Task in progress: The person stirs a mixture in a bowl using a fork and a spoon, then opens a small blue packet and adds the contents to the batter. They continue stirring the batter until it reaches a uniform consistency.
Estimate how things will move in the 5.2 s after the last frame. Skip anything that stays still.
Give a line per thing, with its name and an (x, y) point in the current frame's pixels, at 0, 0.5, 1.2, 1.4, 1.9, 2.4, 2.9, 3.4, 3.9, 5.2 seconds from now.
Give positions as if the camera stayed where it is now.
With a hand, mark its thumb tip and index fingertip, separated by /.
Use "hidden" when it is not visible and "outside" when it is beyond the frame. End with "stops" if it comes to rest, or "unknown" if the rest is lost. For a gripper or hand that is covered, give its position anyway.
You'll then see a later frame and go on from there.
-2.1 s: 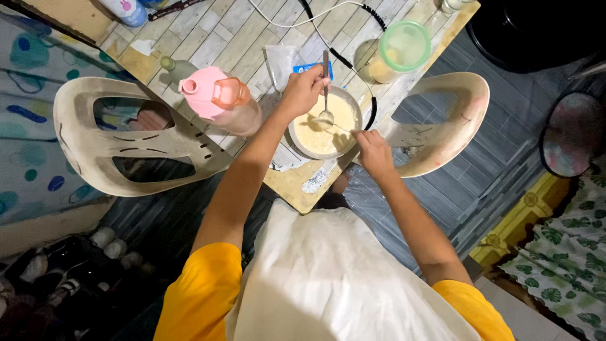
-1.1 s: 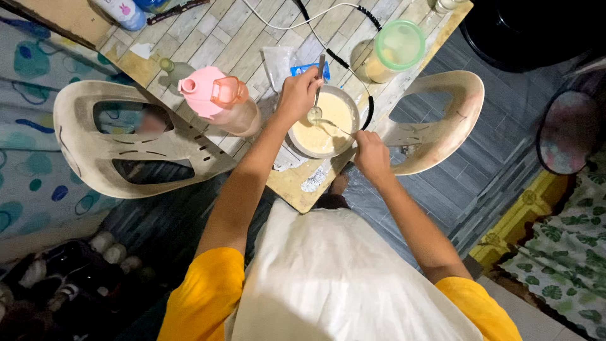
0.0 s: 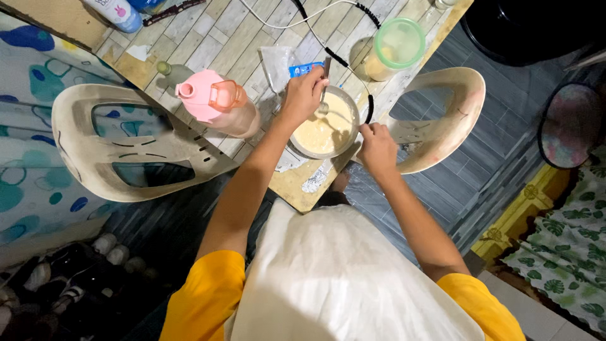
metal spoon: (325, 88) (323, 87) (313, 93) (307, 102) (292, 126) (287, 126) (277, 129) (276, 123) (277, 122) (273, 113)
metal fork: (347, 120) (346, 127) (352, 138) (362, 133) (344, 131) (334, 133) (348, 119) (352, 123) (347, 127) (339, 123)
left hand: (326, 80)/(320, 79) (324, 80)/(319, 77) (311, 83)/(308, 81) (305, 100)/(304, 94) (287, 128)/(285, 129) (283, 133)/(273, 133) (273, 136)/(262, 137) (273, 131)/(262, 132) (275, 130)/(264, 131) (270, 119)/(259, 121)
right hand: (366, 142)/(360, 131) (364, 147)/(357, 136) (368, 148)/(367, 143) (374, 144)/(375, 140) (353, 140)/(356, 137) (342, 145)/(343, 139) (355, 133)/(357, 130) (354, 125)/(356, 124) (350, 132)/(351, 128) (343, 124)/(344, 123)

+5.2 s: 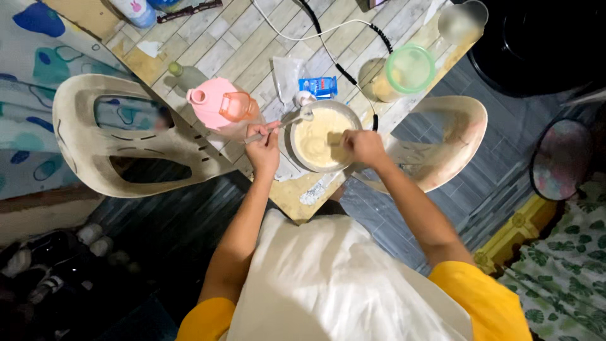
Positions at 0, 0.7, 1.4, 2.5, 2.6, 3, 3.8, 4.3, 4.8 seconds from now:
metal spoon: (280, 126) (283, 122) (284, 126) (281, 135) (281, 135) (279, 134) (292, 152) (291, 147) (286, 146)
metal fork: (343, 141) (340, 139) (360, 152) (355, 143) (342, 153) (345, 146) (345, 145) (354, 153) (351, 146)
left hand: (276, 131)/(266, 132) (279, 128)/(269, 128) (282, 130)/(271, 130) (278, 139)/(268, 139) (280, 139)/(269, 139) (275, 141)/(266, 138) (291, 152)/(286, 152) (291, 147)/(288, 149) (283, 149)/(280, 148)
right hand: (347, 142)/(348, 142) (346, 138)/(341, 133) (362, 152)/(365, 152) (358, 144)/(359, 141) (352, 151)/(349, 148) (355, 145)/(353, 142) (351, 144)/(353, 143) (362, 154)/(362, 152) (361, 153)/(361, 151)

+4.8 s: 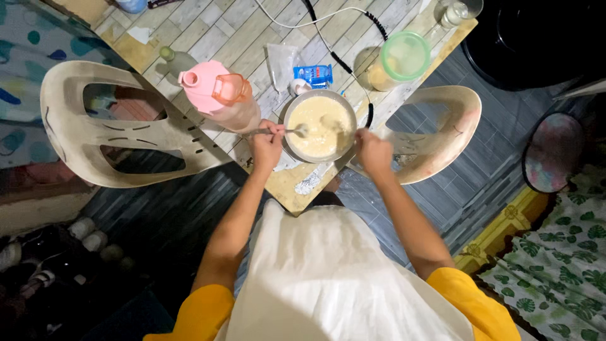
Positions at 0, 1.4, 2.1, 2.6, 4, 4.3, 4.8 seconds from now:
metal spoon: (281, 131) (283, 112) (283, 102) (271, 124) (272, 120) stops
left hand: (278, 134)/(275, 133) (280, 114)/(268, 110) (279, 101)/(269, 103) (263, 126)/(254, 127) (265, 119)/(264, 118) stops
right hand: (357, 137)/(357, 136) (347, 138)/(346, 138) (347, 138)/(349, 136) (352, 134)/(354, 132) (349, 128)/(352, 125) (353, 126)/(354, 120) (350, 140)/(348, 140)

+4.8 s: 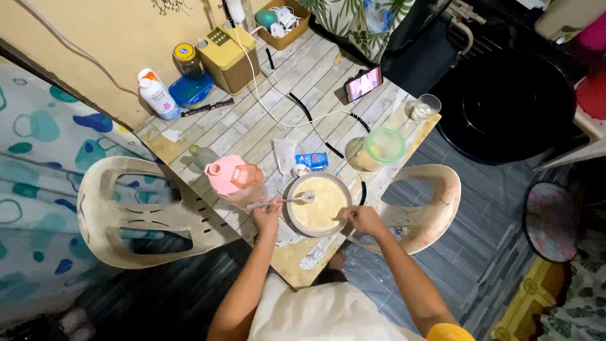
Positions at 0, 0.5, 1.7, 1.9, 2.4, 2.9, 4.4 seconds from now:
metal fork: (343, 218) (349, 200) (349, 202) (340, 205) (339, 210) (332, 217) (329, 218)
right hand: (348, 215)/(346, 215) (349, 207)/(349, 204) (350, 201)/(349, 200) (341, 204)/(340, 203) (343, 212)/(345, 209) (344, 227)/(347, 232) (334, 230)/(338, 234)

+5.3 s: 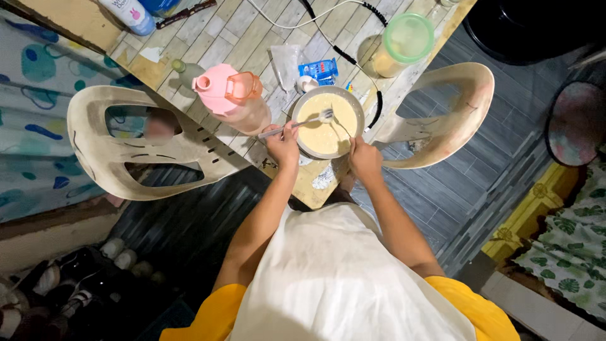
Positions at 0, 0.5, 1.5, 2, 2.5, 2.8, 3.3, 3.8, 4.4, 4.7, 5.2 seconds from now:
metal spoon: (296, 125) (295, 129) (292, 129) (317, 109) (328, 100) (326, 99) (327, 88) (310, 66) (288, 76) stops
metal fork: (345, 131) (343, 134) (340, 144) (358, 134) (366, 126) (365, 126) (366, 119) (356, 127) (344, 131) (350, 123) (352, 127)
left hand: (289, 126)/(279, 127) (284, 131)/(275, 133) (290, 129)/(282, 127) (313, 109)/(314, 106) (321, 97)/(323, 89) (318, 97)/(320, 88) (320, 88)/(321, 80) (304, 72)/(307, 65) (280, 76)/(266, 78) (289, 93)/(284, 102) (295, 122)/(295, 125)
right hand: (350, 138)/(356, 144) (349, 147)/(352, 150) (350, 153)/(356, 157) (374, 147)/(369, 137) (387, 142)/(384, 133) (385, 141)/(382, 134) (384, 128)/(382, 125) (378, 130)/(377, 129) (360, 136)/(362, 138) (363, 130)/(364, 123) (359, 132)/(357, 129)

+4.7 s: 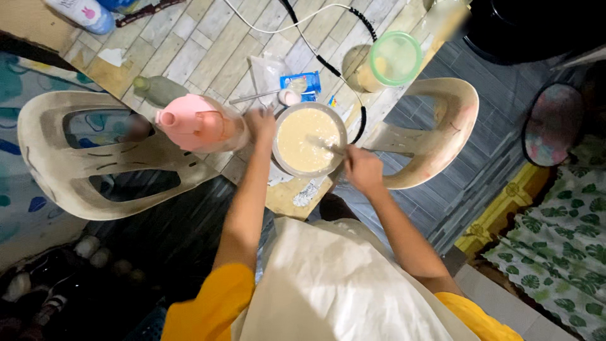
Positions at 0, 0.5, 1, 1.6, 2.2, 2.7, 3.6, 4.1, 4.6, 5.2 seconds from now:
metal fork: (333, 149) (335, 150) (348, 155) (361, 158) (408, 138) (401, 133) (384, 160) (375, 168) (371, 171) (376, 155)
grey bowl of batter: (310, 139) (310, 138) (317, 145) (347, 140) (357, 138) (364, 143) (359, 148) (355, 142) (353, 141) (343, 135)
left hand: (271, 106)/(265, 113) (276, 138)/(277, 139) (278, 136)/(282, 141) (298, 121)/(302, 123) (306, 115)/(309, 120) (312, 111)/(312, 115) (307, 125)/(310, 127) (302, 122)/(305, 127) (298, 129)/(304, 127) (290, 134)/(295, 133)
right hand: (346, 158)/(347, 150) (342, 155)/(340, 152) (354, 156)/(351, 155) (372, 164)/(368, 155) (417, 138)/(414, 136) (415, 138)/(399, 129) (398, 163)/(392, 154) (377, 173)/(380, 168) (379, 174)/(375, 170) (381, 153)/(375, 151)

